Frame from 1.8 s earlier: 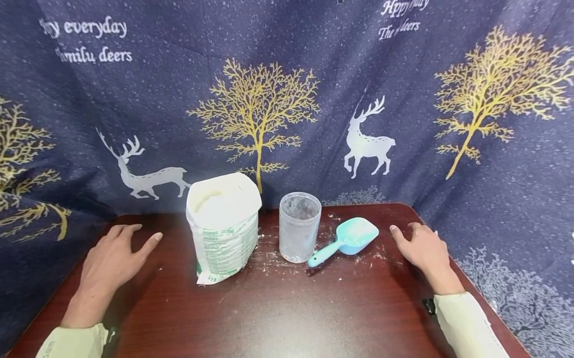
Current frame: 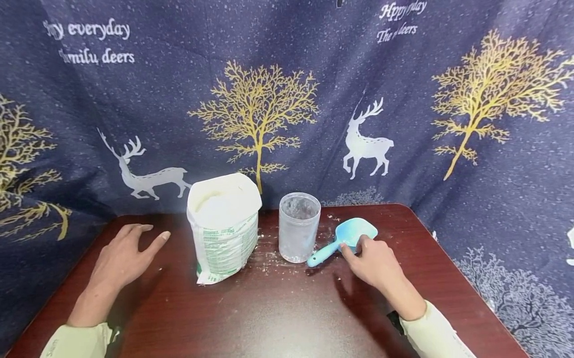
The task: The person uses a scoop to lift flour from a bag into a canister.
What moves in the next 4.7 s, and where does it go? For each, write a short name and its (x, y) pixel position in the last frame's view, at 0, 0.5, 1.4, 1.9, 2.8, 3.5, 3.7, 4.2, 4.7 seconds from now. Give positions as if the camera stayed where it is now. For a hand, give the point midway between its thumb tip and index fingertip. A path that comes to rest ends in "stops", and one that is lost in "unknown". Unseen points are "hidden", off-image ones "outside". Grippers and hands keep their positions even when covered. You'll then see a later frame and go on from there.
light blue plastic scoop: (350, 238) (350, 238) (351, 235) (349, 232) (348, 232) (347, 231) (349, 232) (353, 233) (360, 228)
left hand: (154, 231) (169, 223) (185, 222) (192, 228) stops
right hand: (351, 252) (343, 256) (333, 255) (331, 256) (344, 259) (357, 249) (360, 246) (370, 244) (378, 240)

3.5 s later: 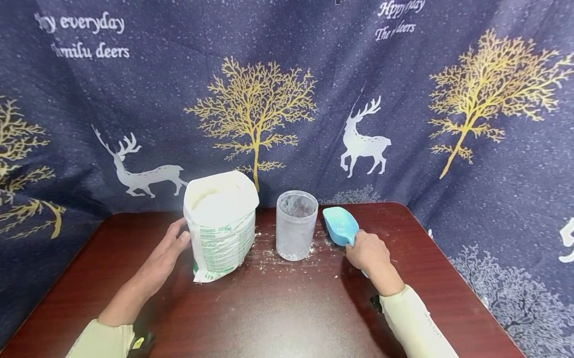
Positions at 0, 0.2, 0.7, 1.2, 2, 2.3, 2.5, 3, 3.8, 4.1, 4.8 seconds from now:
light blue plastic scoop: (344, 230) (346, 231) (350, 231) (357, 227) (367, 208) (364, 206) (363, 204) (354, 201) (324, 198) (311, 197) (284, 197)
right hand: (354, 247) (358, 244) (367, 242) (375, 238) (391, 223) (391, 214) (391, 211) (384, 203) (353, 196) (340, 195) (310, 194)

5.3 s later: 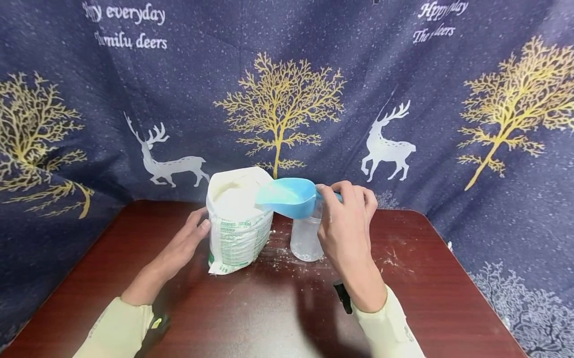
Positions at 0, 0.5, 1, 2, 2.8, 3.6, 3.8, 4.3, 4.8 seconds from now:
light blue plastic scoop: (295, 198) (291, 203) (291, 206) (286, 207) (281, 206) (270, 205) (267, 204) (263, 203) (259, 202)
right hand: (324, 194) (320, 201) (320, 204) (313, 205) (307, 201) (292, 198) (289, 197) (283, 193) (279, 193)

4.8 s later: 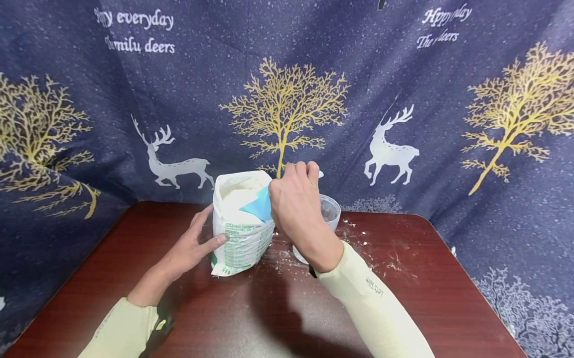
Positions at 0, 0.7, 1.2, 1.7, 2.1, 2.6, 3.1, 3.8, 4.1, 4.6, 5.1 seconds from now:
right hand: (283, 195) (275, 195) (273, 196) (273, 197) (270, 194) (271, 197) (271, 194) (276, 192) (277, 190) (284, 189) (293, 187)

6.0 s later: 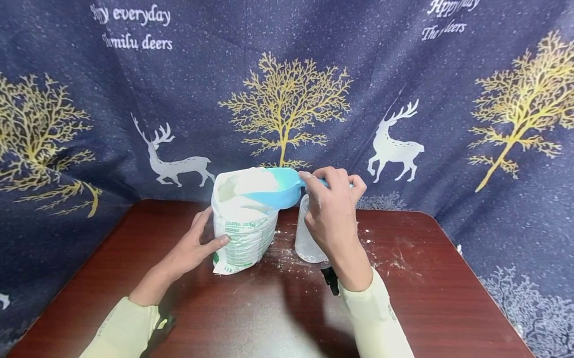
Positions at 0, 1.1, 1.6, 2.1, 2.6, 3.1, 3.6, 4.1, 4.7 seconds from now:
light blue plastic scoop: (279, 188) (306, 185) (321, 185) (336, 187) (351, 190) (354, 195) (357, 200) stops
right hand: (308, 182) (337, 179) (350, 180) (367, 182) (383, 185) (385, 189) (387, 191) stops

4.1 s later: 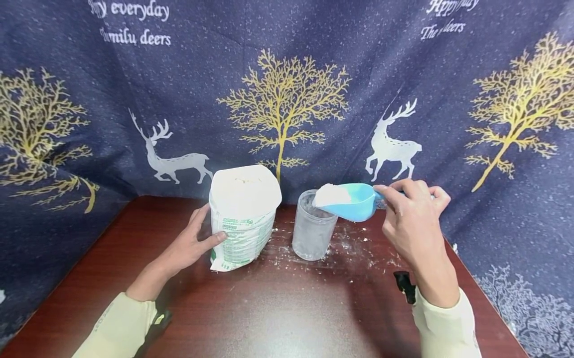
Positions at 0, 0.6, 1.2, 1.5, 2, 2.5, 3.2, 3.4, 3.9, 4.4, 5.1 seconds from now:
light blue plastic scoop: (354, 201) (354, 203) (353, 202) (352, 202) (351, 201) (347, 200) (341, 199) (339, 199) (333, 199) (328, 201) (325, 203)
right hand: (383, 193) (382, 192) (380, 191) (380, 192) (380, 192) (374, 190) (364, 186) (362, 186) (355, 188) (347, 191) (339, 192)

